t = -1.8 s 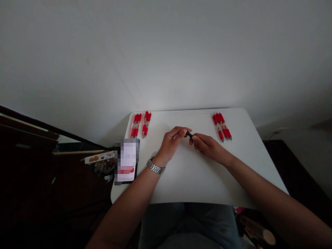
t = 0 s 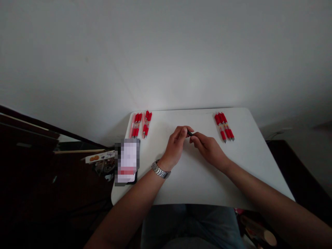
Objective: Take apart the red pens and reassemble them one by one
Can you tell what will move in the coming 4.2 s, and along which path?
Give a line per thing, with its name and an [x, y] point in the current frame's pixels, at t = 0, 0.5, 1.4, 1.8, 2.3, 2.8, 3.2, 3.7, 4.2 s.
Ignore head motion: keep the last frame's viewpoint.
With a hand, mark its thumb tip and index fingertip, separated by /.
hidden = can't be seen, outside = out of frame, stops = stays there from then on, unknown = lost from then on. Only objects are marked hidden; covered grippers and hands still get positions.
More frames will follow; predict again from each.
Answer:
black pen barrel: [196, 136] [194, 140] [198, 144] [196, 139] [197, 138] [200, 146] [198, 142] [197, 143] [202, 147]
right hand: [192, 138]/[191, 143] [193, 137]/[189, 147] [194, 136]/[194, 147] [194, 138]/[192, 147] [193, 140]/[190, 144] [195, 138]/[193, 148] [196, 138]/[194, 148] [196, 139]/[191, 146] [197, 140]/[200, 151]

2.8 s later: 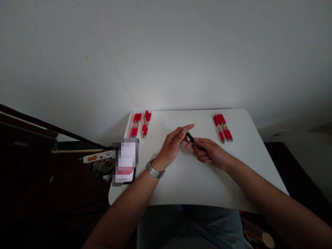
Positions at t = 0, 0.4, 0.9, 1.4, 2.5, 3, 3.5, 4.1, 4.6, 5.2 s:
black pen barrel: [198, 146] [196, 143] [195, 144] [200, 147] [195, 142] [196, 139] [197, 138] [201, 141] [199, 137] [201, 139]
left hand: [185, 131]/[193, 128] [186, 131]/[193, 132] [187, 132]/[193, 132] [188, 134]/[193, 136] [187, 135]/[185, 141] [187, 134]/[187, 135] [187, 133]/[185, 133] [188, 133]/[188, 131] [188, 134]/[189, 129] [188, 133]/[187, 131]
right hand: [194, 138]/[191, 148] [194, 138]/[192, 148] [194, 139]/[189, 147] [195, 140]/[198, 152] [192, 144]/[190, 147] [195, 139]/[188, 139] [196, 139]/[189, 139] [194, 141]/[194, 137] [198, 137]/[191, 136] [195, 140]/[195, 136]

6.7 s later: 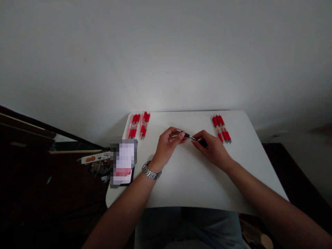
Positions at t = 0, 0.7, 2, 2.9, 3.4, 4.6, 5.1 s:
black pen tip section: [186, 135] [180, 130] [170, 129] [170, 132] [170, 132] hidden hidden
left hand: [184, 134]/[183, 133] [177, 130]/[178, 127] [172, 131]/[171, 129] [173, 134]/[172, 133] [173, 133]/[171, 133] [185, 135]/[183, 133] [180, 131]/[178, 130]
right hand: [193, 142]/[195, 140] [195, 141]/[192, 136] [197, 139]/[195, 133] [196, 139]/[194, 134] [196, 139]/[194, 134] [194, 143]/[192, 137] [195, 141]/[192, 136]

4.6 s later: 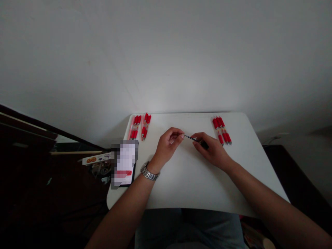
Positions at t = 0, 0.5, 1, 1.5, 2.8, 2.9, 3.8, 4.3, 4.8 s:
black pen tip section: hidden hidden [172, 135] [172, 135] [172, 135] [172, 135] [172, 135] [173, 135] [179, 135]
left hand: [185, 136]/[183, 134] [180, 132]/[178, 132] [174, 129]/[168, 127] [169, 130]/[167, 126] [167, 131]/[168, 128] [167, 132]/[169, 128] [166, 133]/[168, 131] stops

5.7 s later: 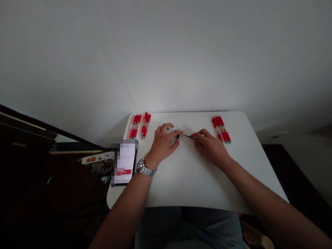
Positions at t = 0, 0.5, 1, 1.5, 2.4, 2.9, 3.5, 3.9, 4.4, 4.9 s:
thin pen ink refill: [189, 136] [190, 136] [191, 135] [191, 134] [188, 135] [187, 136] [178, 131] [165, 124] [168, 128] [170, 130]
left hand: [178, 139]/[183, 132] [176, 138]/[180, 131] [175, 138]/[177, 131] [175, 137]/[177, 130] [185, 136]/[184, 133] [187, 138]/[187, 137] [173, 128]/[172, 129] [168, 125]/[165, 123] [168, 132]/[169, 128] [170, 134]/[172, 131]

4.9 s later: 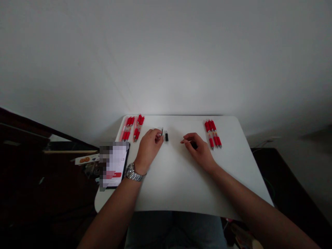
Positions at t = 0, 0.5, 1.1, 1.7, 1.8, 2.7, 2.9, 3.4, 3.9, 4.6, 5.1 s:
left hand: [162, 138]/[164, 135] [160, 135]/[163, 133] [168, 139]/[170, 136] [174, 143]/[175, 141] [172, 142]/[173, 139] [172, 142]/[174, 137] [172, 142]/[174, 137] [171, 143]/[173, 138] [171, 143]/[172, 140] [173, 144]/[171, 142] [172, 146]/[174, 143]

